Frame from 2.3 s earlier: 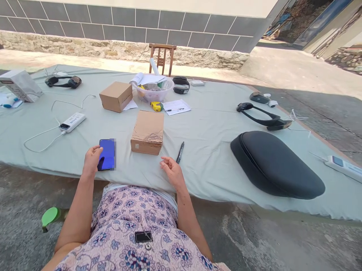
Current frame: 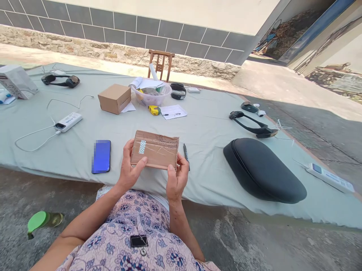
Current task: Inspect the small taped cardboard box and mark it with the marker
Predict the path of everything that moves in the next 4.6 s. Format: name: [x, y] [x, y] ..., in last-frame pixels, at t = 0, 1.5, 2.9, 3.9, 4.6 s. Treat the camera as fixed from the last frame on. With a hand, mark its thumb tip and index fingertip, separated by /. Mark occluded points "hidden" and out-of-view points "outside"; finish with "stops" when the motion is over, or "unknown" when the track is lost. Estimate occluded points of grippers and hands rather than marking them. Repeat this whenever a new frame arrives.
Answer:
left hand: [145, 156]/[135, 140] [144, 155]/[134, 141] [140, 160]/[127, 138] [136, 160]/[133, 144] [143, 155]/[137, 145]
right hand: [170, 165]/[175, 154] [153, 172]/[157, 160] [160, 163]/[170, 153] [169, 164]/[174, 158] [161, 160]/[177, 153]

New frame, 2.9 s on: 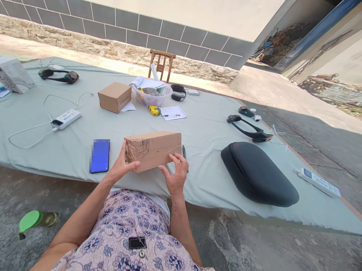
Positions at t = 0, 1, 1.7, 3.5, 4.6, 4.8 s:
small taped cardboard box with scribbles: [153, 151] [153, 151] [154, 150] [156, 156] [156, 175] [156, 175]
left hand: [140, 161]/[127, 138] [135, 160]/[133, 144] [143, 155]/[136, 145] [142, 170]/[133, 147] [128, 175]/[135, 161] [129, 177]/[131, 156]
right hand: [160, 164]/[170, 155] [169, 165]/[173, 159] [161, 161]/[177, 154] unknown

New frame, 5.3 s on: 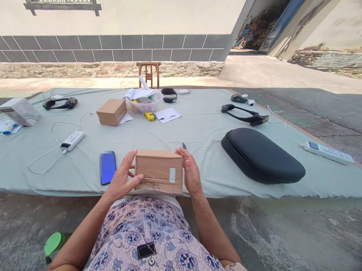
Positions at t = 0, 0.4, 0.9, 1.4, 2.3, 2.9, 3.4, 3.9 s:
small taped cardboard box with scribbles: [159, 172] [159, 168] [159, 160] [161, 166] [161, 170] [160, 165] [159, 162] [159, 159]
left hand: [140, 172]/[136, 150] [138, 153]/[142, 147] [142, 138]/[149, 144] [141, 145]/[149, 150] [141, 149]/[150, 153] [140, 144]/[149, 150] [140, 140]/[148, 147] [139, 138]/[146, 145]
right hand: [185, 160]/[177, 149] [178, 150]/[168, 148] [175, 140]/[167, 143] [178, 144]/[170, 150] [173, 147]/[168, 153] unknown

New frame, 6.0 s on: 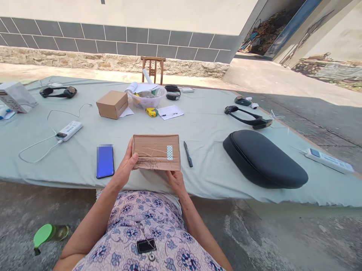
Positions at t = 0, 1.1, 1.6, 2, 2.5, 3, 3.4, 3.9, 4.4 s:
small taped cardboard box with scribbles: [156, 152] [160, 151] [160, 150] [160, 145] [158, 144] [159, 143] [157, 138] [156, 139] [155, 135]
right hand: [165, 167]/[165, 157] [188, 165]/[178, 149] [183, 166]/[177, 148] unknown

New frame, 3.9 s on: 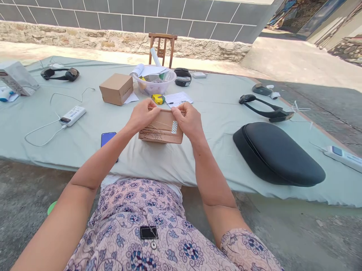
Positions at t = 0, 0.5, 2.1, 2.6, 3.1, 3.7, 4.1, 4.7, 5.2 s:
small taped cardboard box with scribbles: [161, 127] [160, 123] [160, 130] [168, 122] [168, 122] [158, 132] [162, 137] [159, 136] [158, 133]
left hand: [156, 110]/[155, 111] [151, 103]/[155, 99] [157, 148]/[144, 122] [159, 96]/[164, 100] [158, 99]/[162, 101] [134, 130]/[135, 127] [141, 145]/[139, 135] [146, 129]/[143, 123] [136, 131]/[140, 131]
right hand: [171, 107]/[176, 114] [181, 101]/[174, 107] [181, 105]/[169, 110] [186, 97]/[174, 104] [185, 113]/[183, 101] [181, 136]/[178, 125] [180, 134]/[181, 119] [176, 137]/[177, 121] [175, 140]/[170, 128]

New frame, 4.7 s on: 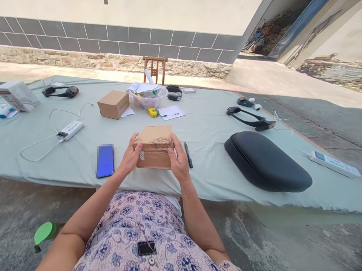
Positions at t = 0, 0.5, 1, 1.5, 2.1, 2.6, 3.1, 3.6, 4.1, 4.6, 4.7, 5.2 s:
left hand: [141, 141]/[138, 135] [132, 143]/[136, 143] unknown
right hand: [169, 148]/[170, 133] [169, 151]/[164, 139] [150, 156]/[152, 143] [145, 155]/[146, 151] [175, 152]/[175, 153] [160, 166]/[162, 168] [158, 165]/[154, 165] [159, 158]/[174, 144] [169, 158]/[174, 150] [168, 161]/[168, 159] [166, 162]/[168, 161] [166, 165]/[168, 155]

